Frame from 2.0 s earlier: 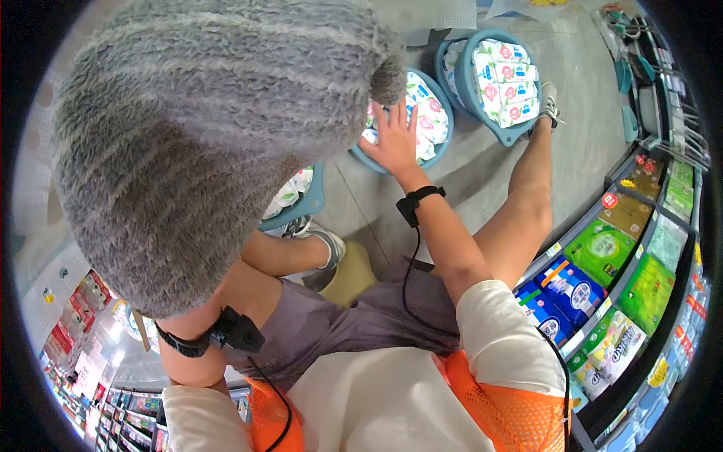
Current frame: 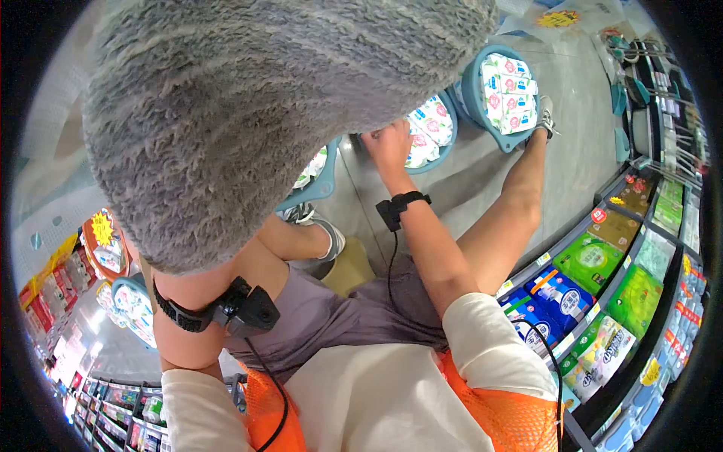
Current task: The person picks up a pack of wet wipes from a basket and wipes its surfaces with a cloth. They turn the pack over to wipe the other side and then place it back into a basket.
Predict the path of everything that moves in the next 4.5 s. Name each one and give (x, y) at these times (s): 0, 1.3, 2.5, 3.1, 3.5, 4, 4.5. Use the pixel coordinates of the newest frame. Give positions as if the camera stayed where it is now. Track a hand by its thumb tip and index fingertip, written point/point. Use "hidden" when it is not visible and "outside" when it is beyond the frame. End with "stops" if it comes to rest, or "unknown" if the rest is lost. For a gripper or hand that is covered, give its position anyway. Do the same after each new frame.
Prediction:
grey striped cloth: hidden (276, 33) (294, 8) outside (408, 10) hidden hidden
right hand: (371, 135)/(376, 134) (439, 139)/(447, 125) (444, 173)/(446, 166) (483, 209)/(490, 195) (500, 199)/(505, 172) (635, 344)/(639, 340) (582, 405)/(587, 402)

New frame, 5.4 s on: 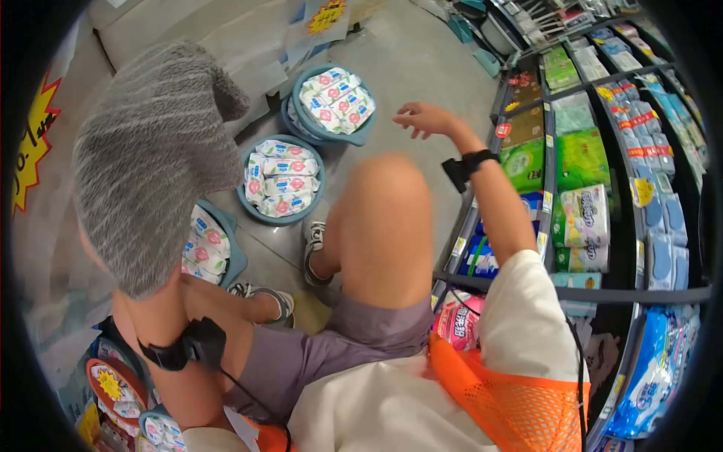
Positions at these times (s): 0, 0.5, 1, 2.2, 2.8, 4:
grey striped cloth: (152, 158) (125, 178) (119, 183) (144, 130) (298, 129) (282, 125)
white leaf-print wet wipes pack: (355, 112) (355, 112) (355, 113) (384, 95) (437, 53) (315, 145)
left hand: (129, 215)/(127, 189) (139, 278)/(127, 256) (131, 284)/(127, 269) (210, 186)/(197, 168) (306, 75)/(332, 68) (298, 158)/(286, 129)
right hand: (395, 119)/(402, 120) (357, 121)/(358, 126) (358, 120)/(357, 130) (389, 87)/(384, 95) (502, 30)/(490, 21) (318, 146)/(308, 135)

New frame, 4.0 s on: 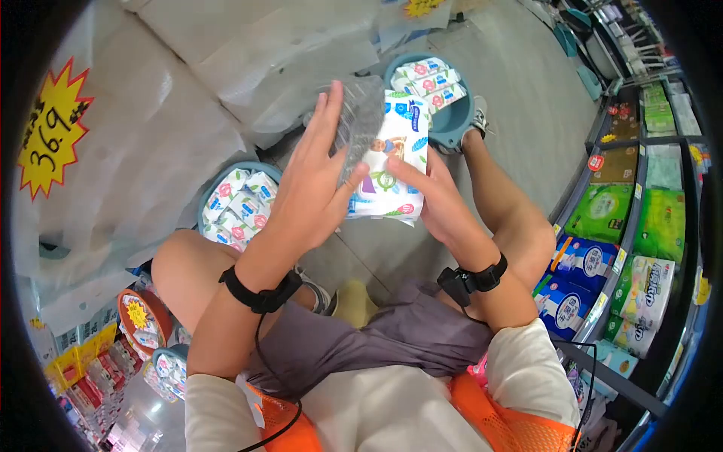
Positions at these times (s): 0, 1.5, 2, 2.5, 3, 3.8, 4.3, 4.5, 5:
grey striped cloth: (356, 124) (348, 185) (342, 192) (372, 167) (355, 163) (303, 181) (274, 176) (266, 158) (252, 191)
white leaf-print wet wipes pack: (390, 156) (384, 190) (384, 188) (404, 149) (401, 143) (337, 123) (305, 122) (312, 116) (275, 155)
left hand: (368, 167)/(361, 128) (369, 149)/(329, 116) (331, 133)/(343, 134) (373, 205)/(346, 148) (369, 211)/(341, 141) (327, 235)/(289, 174) (303, 218)/(243, 149) (263, 186)/(252, 155) (244, 172)/(264, 165)
right hand: (394, 157)/(387, 137) (373, 206)/(376, 155) (372, 207)/(370, 169) (408, 146)/(393, 132) (404, 117)/(381, 102) (359, 113)/(340, 107) (317, 105)/(287, 94) (332, 88)/(305, 81) (295, 134)/(288, 127)

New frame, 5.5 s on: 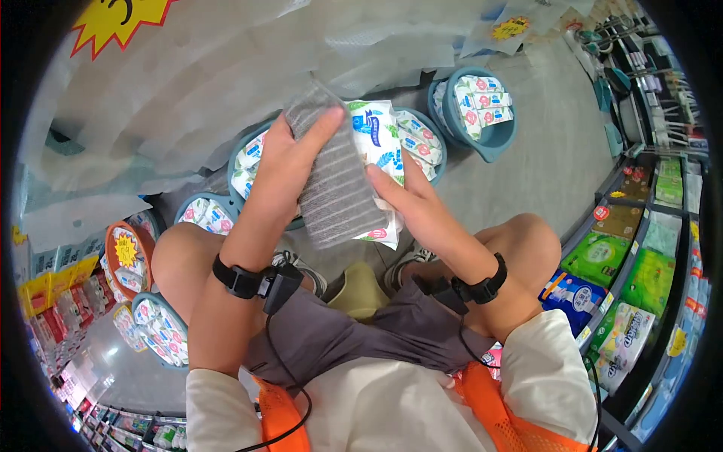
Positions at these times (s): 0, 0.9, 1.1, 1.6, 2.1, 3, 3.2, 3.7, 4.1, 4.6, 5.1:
grey striped cloth: (334, 169) (255, 117) (219, 120) (334, 174) (329, 153) (294, 138) (276, 129) (307, 142) (313, 154) (329, 159) (334, 171)
white leaf-print wet wipes pack: (375, 167) (355, 191) (342, 207) (337, 229) (335, 215) (350, 195) (350, 196) (375, 179) (381, 179) (402, 152) (416, 144)
left hand: (341, 111)/(333, 103) (200, 82)/(230, 59) (153, 93)/(224, 42) (346, 187)/(366, 165) (341, 163)/(358, 149) (278, 90)/(316, 99) (229, 76)/(308, 82) (306, 104)/(339, 98) (333, 128)/(343, 121) (364, 171)/(365, 134) (368, 178)/(371, 151)
right hand: (366, 169)/(363, 143) (346, 218)/(356, 169) (339, 229)/(345, 185) (334, 249)/(337, 197) (339, 243)/(349, 196) (352, 223)/(365, 173) (352, 221)/(363, 171) (384, 173)/(367, 158) (405, 163)/(373, 153) (443, 137)/(404, 119) (450, 136)/(420, 113)

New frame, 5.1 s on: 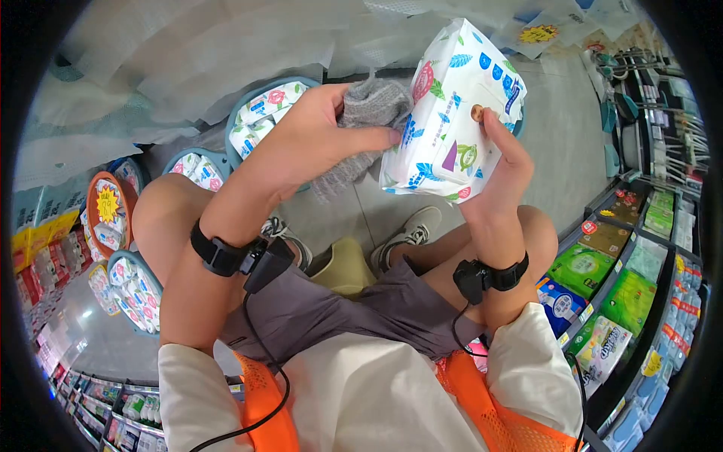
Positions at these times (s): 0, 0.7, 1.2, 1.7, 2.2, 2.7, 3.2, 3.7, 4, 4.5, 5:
grey striped cloth: (364, 127) (365, 146) (365, 143) (375, 153) (381, 135) (379, 141) (351, 100) (393, 140) (405, 162) (404, 179) (406, 180)
white leaf-print wet wipes pack: (454, 115) (459, 112) (467, 106) (470, 111) (454, 118) (454, 115) (454, 109) (454, 111) (444, 115) (439, 125) (437, 127)
left hand: (403, 140)/(405, 115) (393, 164)/(397, 148) (386, 132)/(383, 132) (395, 175)/(393, 159) (384, 163)/(406, 97) (393, 130)/(407, 98) (357, 93)/(369, 72) (398, 152)/(422, 91) (417, 168)/(445, 83) (416, 176)/(451, 98) (411, 166)/(444, 99)
right hand: (491, 114)/(461, 87) (489, 113)/(467, 89) (505, 106)/(481, 83) (503, 110)/(482, 90) (485, 99)/(461, 83) (486, 96)/(461, 82) (497, 96)/(472, 79) (485, 97)/(460, 81) (475, 101)/(446, 83) (469, 105)/(439, 89) (464, 108)/(437, 96)

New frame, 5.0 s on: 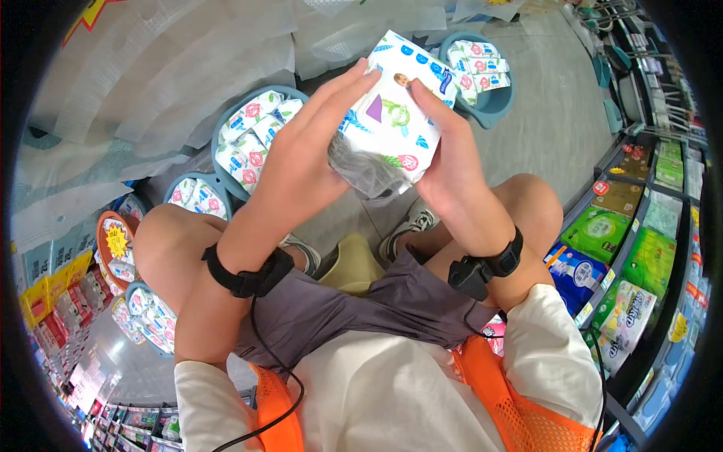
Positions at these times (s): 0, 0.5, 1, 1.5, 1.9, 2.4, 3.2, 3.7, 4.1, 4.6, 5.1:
grey striped cloth: (367, 173) (328, 159) (316, 160) (337, 153) (293, 134) (269, 65) (308, 104) (307, 98) (292, 102) (305, 100) (306, 97)
white leaf-print wet wipes pack: (395, 111) (392, 113) (392, 108) (421, 89) (410, 110) (368, 136) (363, 132) (366, 106) (361, 131) (366, 146) (382, 130)
left hand: (373, 157)/(387, 79) (344, 164)/(373, 83) (316, 158)/(369, 94) (346, 148)/(379, 71) (305, 95)/(286, 86) (241, 36)/(240, 40) (317, 83)/(308, 61) (293, 106)/(305, 72) (289, 97)/(288, 75) (287, 72)/(287, 99) (303, 71)/(300, 86)
right hand: (419, 83)/(390, 77) (423, 78)/(388, 73) (434, 71)/(384, 70) (500, 59)/(410, 33) (427, 72)/(381, 75) (356, 104)/(370, 91) (340, 137)/(371, 75) (355, 144)/(379, 65) (343, 156)/(371, 72) (348, 145)/(356, 88) (383, 107)/(352, 94)

